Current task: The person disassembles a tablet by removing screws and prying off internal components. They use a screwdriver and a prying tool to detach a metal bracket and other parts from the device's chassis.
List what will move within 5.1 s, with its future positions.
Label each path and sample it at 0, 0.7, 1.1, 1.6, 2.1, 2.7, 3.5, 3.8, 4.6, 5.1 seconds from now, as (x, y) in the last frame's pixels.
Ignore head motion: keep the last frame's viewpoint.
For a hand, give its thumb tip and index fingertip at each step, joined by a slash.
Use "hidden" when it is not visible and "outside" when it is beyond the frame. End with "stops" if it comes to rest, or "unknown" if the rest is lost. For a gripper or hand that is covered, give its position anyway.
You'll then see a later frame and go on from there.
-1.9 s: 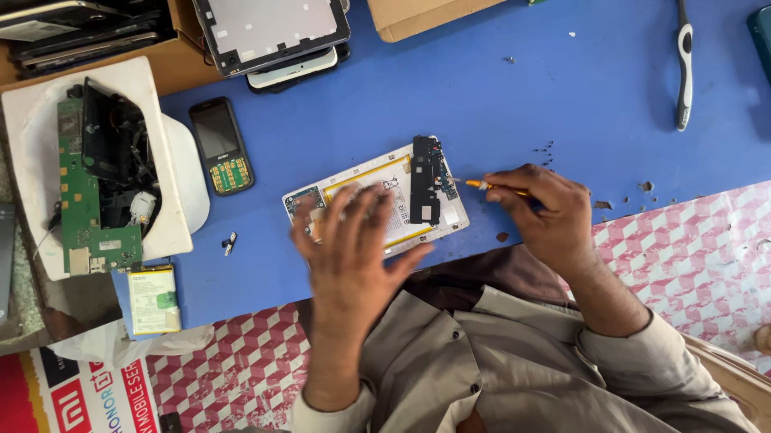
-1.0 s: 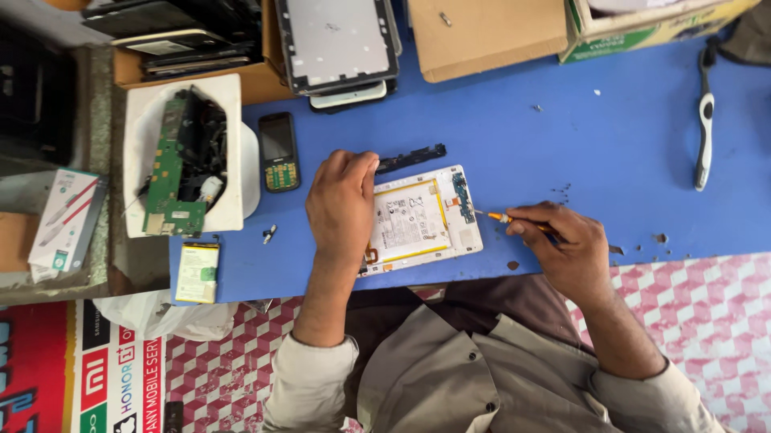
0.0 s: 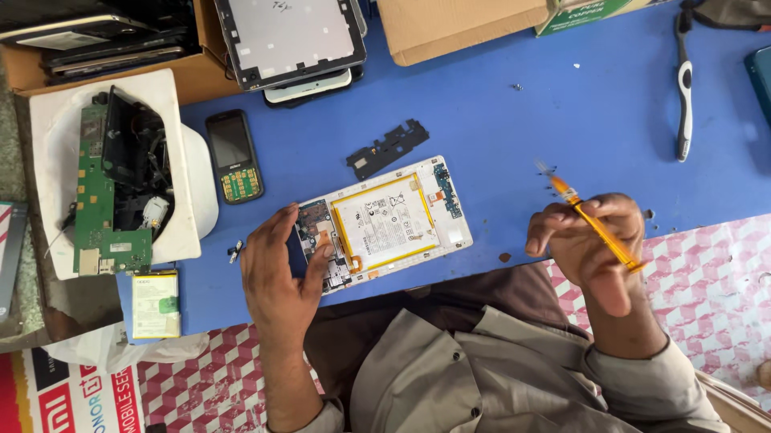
orange precision screwdriver: (588, 218) (527, 186) (523, 183) (518, 172) (513, 167) (504, 171) (534, 177) (534, 177) (405, 144) (407, 188)
black speaker bracket: (387, 149) (387, 149) (387, 149) (387, 149) (387, 149) (387, 149) (387, 149) (387, 149) (393, 131) (421, 95)
left hand: (328, 242)/(292, 210) (450, 367)/(432, 364) (458, 347)/(453, 333) (465, 350)/(448, 349) (465, 350)/(447, 346) (461, 344)/(445, 335) (457, 348)/(437, 343) (452, 340)/(437, 331) (449, 332)/(437, 324) (455, 326)/(440, 319)
right hand: (620, 274)/(585, 209) (538, 192)/(518, 183) (531, 183)/(514, 185) (526, 174)/(513, 177) (519, 171)/(507, 175) (509, 170)/(497, 175) (547, 181)/(531, 180) (544, 184)/(532, 177) (410, 165)/(388, 145) (421, 213)/(393, 193)

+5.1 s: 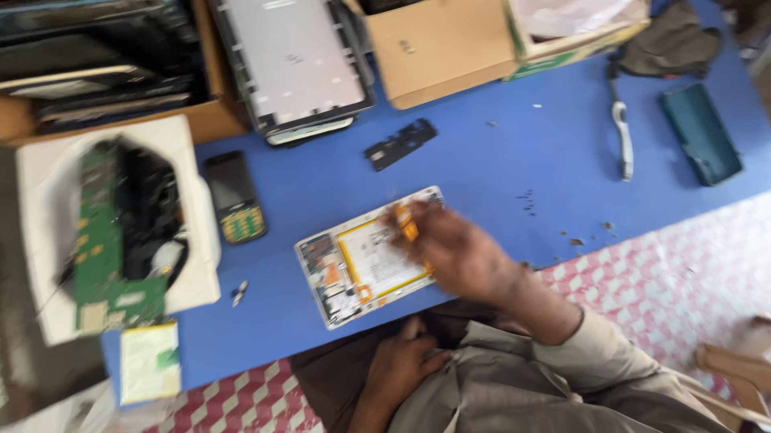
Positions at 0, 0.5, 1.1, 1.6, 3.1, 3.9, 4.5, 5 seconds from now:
orange precision screwdriver: (407, 226) (421, 219) (479, 224) (521, 203) (492, 187) (489, 188) (491, 184) (498, 187)
opened white tablet: (376, 256) (395, 234) (416, 221) (409, 222) (390, 226) stops
tiny black and silver part: (236, 291) (236, 291) (236, 291) (236, 291) (257, 296) (263, 288) hidden hidden
left hand: (448, 357)/(432, 353) (438, 319)/(432, 317) (427, 327)/(425, 314) (423, 369)/(410, 339) (240, 323)/(229, 313) (249, 308)/(236, 307) (171, 342)/(146, 353) (98, 320)/(67, 317)
right hand: (421, 249)/(395, 232) (434, 254)/(408, 235) (466, 249)/(463, 230) (518, 211)/(498, 192) (494, 199)/(484, 190) (493, 199)/(481, 196) (496, 199)/(480, 192) (503, 197)/(486, 195)

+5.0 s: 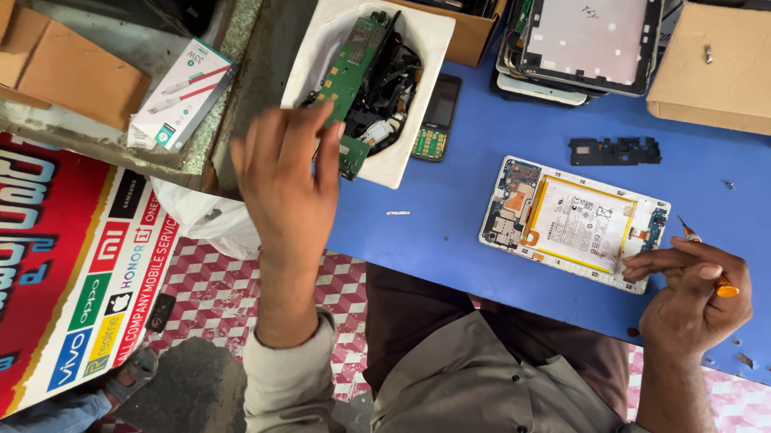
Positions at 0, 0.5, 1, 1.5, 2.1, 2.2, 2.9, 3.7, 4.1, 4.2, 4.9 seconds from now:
orange precision screwdriver: (706, 256) (703, 254) (699, 247) (715, 247) (700, 219) (701, 218) (712, 214) (703, 253) (689, 272) (687, 269) (711, 246)
small white phone battery with yellow edges: (299, 206) (299, 206) (299, 206) (299, 206) (299, 206) (299, 206) (279, 206) (267, 162) (260, 190) (272, 201) (307, 199)
left hand: (343, 134)/(331, 117) (395, 220)/(386, 202) (399, 225)/(386, 221) (347, 117)/(336, 107) (316, 259)/(264, 227) (326, 270)/(276, 227) (262, 231)/(256, 222) (253, 208)/(236, 203) (255, 225)/(242, 229) (262, 242)/(259, 245) (297, 237)/(301, 223)
right hand: (713, 268)/(677, 256) (710, 267)/(677, 255) (710, 258)/(672, 250) (723, 262)/(684, 252) (700, 249)/(683, 237) (681, 246)/(685, 229) (729, 251)/(690, 235) (710, 261)/(673, 255) (687, 278)/(660, 259) (684, 279)/(660, 259) (715, 254)/(679, 247)

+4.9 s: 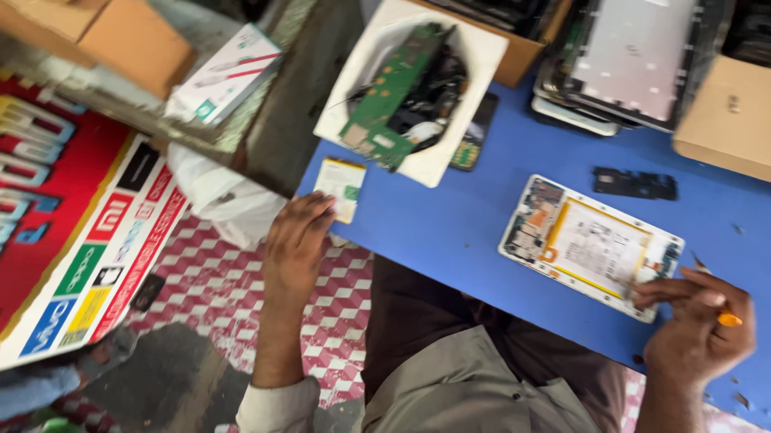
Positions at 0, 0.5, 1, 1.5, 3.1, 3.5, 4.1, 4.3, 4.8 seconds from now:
left hand: (323, 224)/(330, 211) (349, 221)/(327, 202) (431, 406)/(417, 393) outside unknown

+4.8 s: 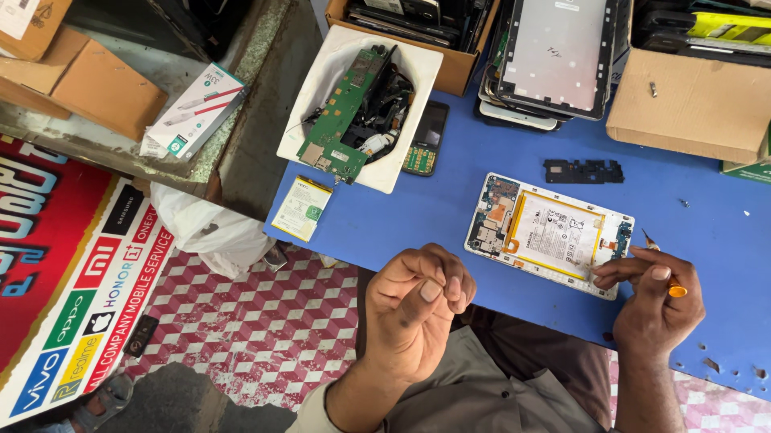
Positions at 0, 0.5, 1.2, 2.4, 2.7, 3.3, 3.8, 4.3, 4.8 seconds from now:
orange precision screwdriver: (661, 262) (661, 262) (659, 259) (636, 227) (638, 226) (642, 265) (668, 304) (670, 288) (666, 270)
opened white tablet: (549, 236) (549, 236) (549, 236) (549, 236) (549, 236) (549, 236) (549, 236) (544, 253) (539, 248)
left hand: (432, 287)/(439, 281) (432, 295)/(439, 293) (432, 314)/(434, 300) (340, 266)/(351, 267) (340, 268)/(351, 267) (389, 307)/(398, 322) (577, 266)/(580, 239) (573, 215)/(560, 201) (562, 193)/(538, 184)
right hand: (662, 264)/(638, 257) (661, 265)/(638, 262) (660, 263)/(636, 259) (656, 257)/(623, 248) (657, 257)/(624, 248) (650, 277)/(623, 266) (717, 329)/(662, 295) (699, 296)/(668, 281) (673, 273)/(663, 260)

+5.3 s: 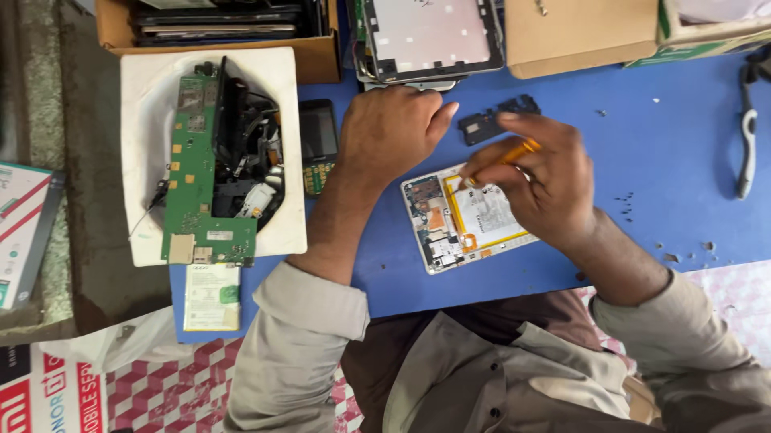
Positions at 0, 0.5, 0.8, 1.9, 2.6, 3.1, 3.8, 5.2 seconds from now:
orange precision screwdriver: (500, 162) (478, 143) (470, 146) (449, 169) (440, 178) (435, 180) (442, 176) (439, 171)
left hand: (456, 105)/(424, 123) (443, 130)/(413, 143) (443, 136)/(413, 138) (441, 135)/(410, 141) stops
right hand: (484, 165)/(511, 123) (470, 146)/(486, 101) (463, 151)/(481, 106) (440, 183)/(454, 143) (445, 178)/(444, 165) (430, 193)/(436, 166) (432, 194)/(439, 156) (433, 188)/(430, 152)

